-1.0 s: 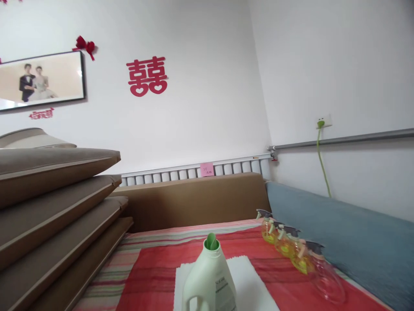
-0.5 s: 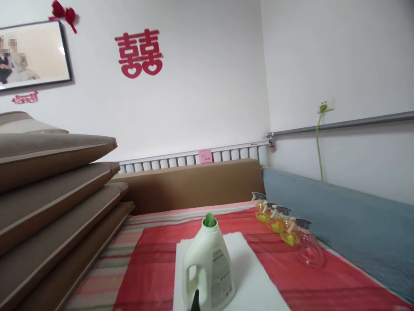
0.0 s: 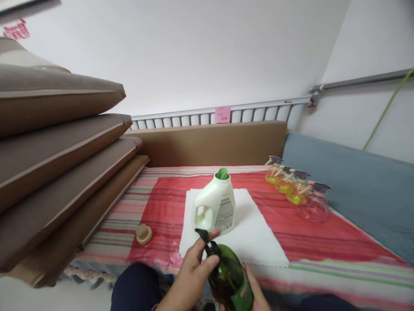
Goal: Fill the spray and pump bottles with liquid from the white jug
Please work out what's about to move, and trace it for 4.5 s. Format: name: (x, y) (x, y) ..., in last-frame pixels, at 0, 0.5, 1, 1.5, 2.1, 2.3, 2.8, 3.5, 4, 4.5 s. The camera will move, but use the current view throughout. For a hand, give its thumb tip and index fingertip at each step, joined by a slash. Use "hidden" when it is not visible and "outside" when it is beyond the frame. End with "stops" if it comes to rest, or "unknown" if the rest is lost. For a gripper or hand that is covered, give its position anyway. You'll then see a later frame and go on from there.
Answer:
white detergent jug: (216, 206) (216, 206) (216, 206) (216, 206) (216, 206) (216, 206) (216, 206) (216, 206) (221, 205) (227, 204)
green-brown pump bottle: hidden (229, 277) (229, 276) (227, 278) (229, 277) (229, 277) (230, 278) (243, 277) hidden hidden
black pump head: (208, 243) (207, 243) (210, 242) (205, 243) (192, 234) (185, 230) (186, 235) (178, 218) (189, 201) (204, 198)
left hand: (219, 256)/(216, 235) (222, 260)/(218, 240) (218, 257)/(216, 235) (218, 259)/(210, 239) (202, 243)/(194, 228) (194, 237)/(186, 222) (193, 243)/(187, 225) (182, 217)/(179, 212) (199, 203)/(193, 196) (207, 201)/(209, 188)

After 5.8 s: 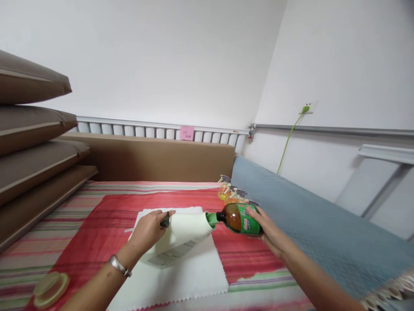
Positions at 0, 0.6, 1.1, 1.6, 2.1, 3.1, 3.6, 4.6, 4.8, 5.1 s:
white detergent jug: (178, 238) (178, 238) (177, 238) (177, 238) (175, 238) (177, 240) (172, 239) (170, 224) stops
green-brown pump bottle: (241, 219) (240, 216) (239, 213) (232, 207) (221, 206) (216, 209) (228, 206) (215, 264) (212, 268) (208, 270)
black pump head: (165, 220) (165, 220) (165, 221) (165, 221) (162, 221) (167, 225) (160, 224) (146, 222) stops
left hand: (160, 225)/(172, 212) (160, 225)/(172, 212) (160, 225)/(172, 212) (159, 226)/(172, 212) (157, 226)/(170, 213) (159, 228)/(174, 216) (154, 229)/(167, 215) (156, 227)/(153, 213) stops
right hand: (246, 206)/(243, 202) (243, 203)/(242, 200) (238, 200)/(241, 196) (229, 201)/(233, 188) (217, 207)/(219, 184) (216, 216)/(207, 190) (225, 201)/(226, 186) (224, 252)/(217, 252) (220, 256)/(214, 255) (216, 256)/(211, 256)

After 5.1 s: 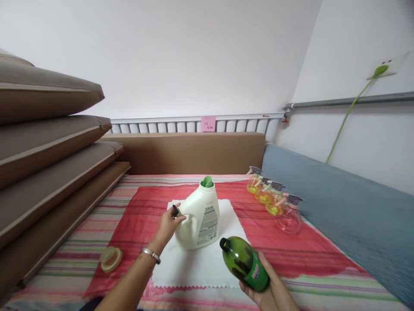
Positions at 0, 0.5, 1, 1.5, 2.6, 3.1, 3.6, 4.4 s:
green-brown pump bottle: (245, 263) (230, 273) (213, 283) (196, 283) (198, 292) (192, 287) (191, 295) (195, 302)
black pump head: (175, 211) (143, 214) (148, 232) (162, 250) (159, 251) (159, 249) (159, 249) (164, 251)
left hand: (185, 216)/(180, 203) (149, 199)/(152, 192) (151, 209)/(159, 203) (165, 230)/(180, 230) (163, 231)/(175, 238) (164, 229)/(176, 237) (165, 229)/(178, 237) (171, 234)/(185, 245)
right hand: (254, 251)/(247, 250) (239, 257)/(230, 260) (221, 262)/(208, 270) (216, 278)/(204, 257) (227, 281)/(209, 258) (215, 296)/(197, 267) unknown

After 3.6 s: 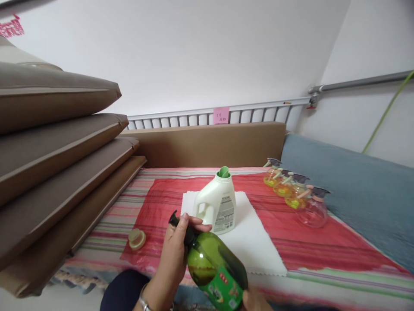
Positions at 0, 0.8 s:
left hand: (188, 213)/(199, 220) (194, 217)/(207, 228)

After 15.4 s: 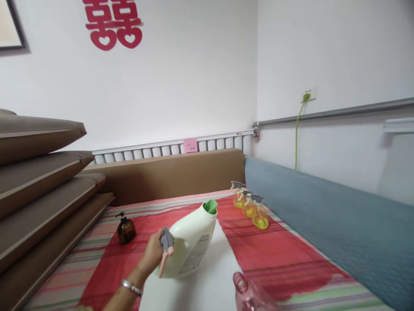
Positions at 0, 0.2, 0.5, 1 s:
white detergent jug: (190, 242) (188, 251) (190, 259) (192, 260)
clear pink spray bottle: hidden hidden (277, 249) (260, 235)
grey and pink spray head: (167, 243) (164, 241) (170, 246) (170, 251)
left hand: (173, 242)/(172, 240) (170, 244)/(170, 244) (173, 245)/(176, 248) (171, 248)/(177, 252)

